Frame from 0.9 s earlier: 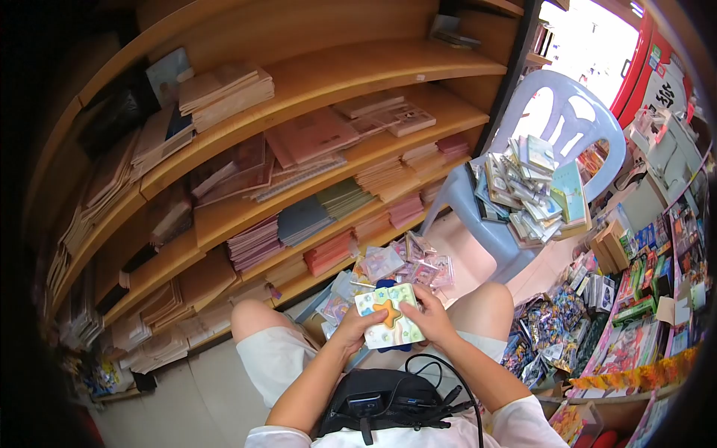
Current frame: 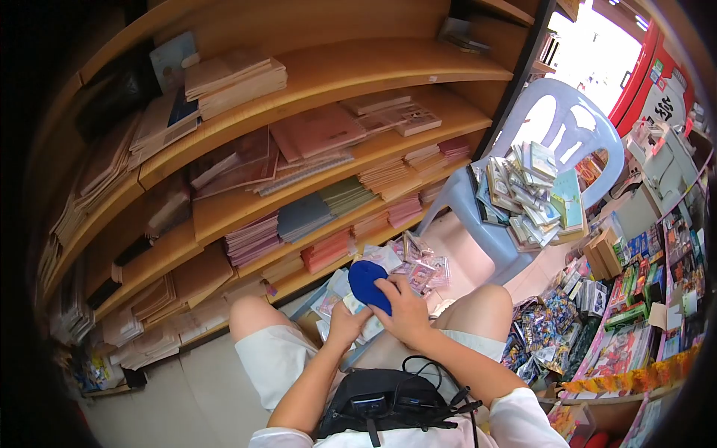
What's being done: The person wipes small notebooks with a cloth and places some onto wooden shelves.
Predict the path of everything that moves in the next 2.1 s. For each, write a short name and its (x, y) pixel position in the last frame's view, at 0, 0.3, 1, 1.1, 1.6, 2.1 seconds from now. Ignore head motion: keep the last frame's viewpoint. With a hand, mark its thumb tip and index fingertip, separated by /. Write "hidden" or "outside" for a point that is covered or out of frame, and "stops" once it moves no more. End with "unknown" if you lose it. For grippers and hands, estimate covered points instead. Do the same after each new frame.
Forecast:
small green notebook with orange star: (356, 301) (365, 308) (330, 287) (327, 284) (345, 301) (354, 299)
blue cloth: (370, 286) (399, 280) (388, 318) (417, 340) (380, 318) (344, 328)
left hand: (371, 307)/(370, 297) (363, 306)/(360, 297) (322, 289)/(320, 275) (317, 287)/(317, 272) (336, 292)/(352, 283) (316, 288)/(358, 278)
right hand: (378, 305)/(385, 283) (403, 279)/(405, 258) (407, 331)/(387, 320) (415, 329)/(401, 315) (384, 311)/(377, 290) (370, 340)/(348, 331)

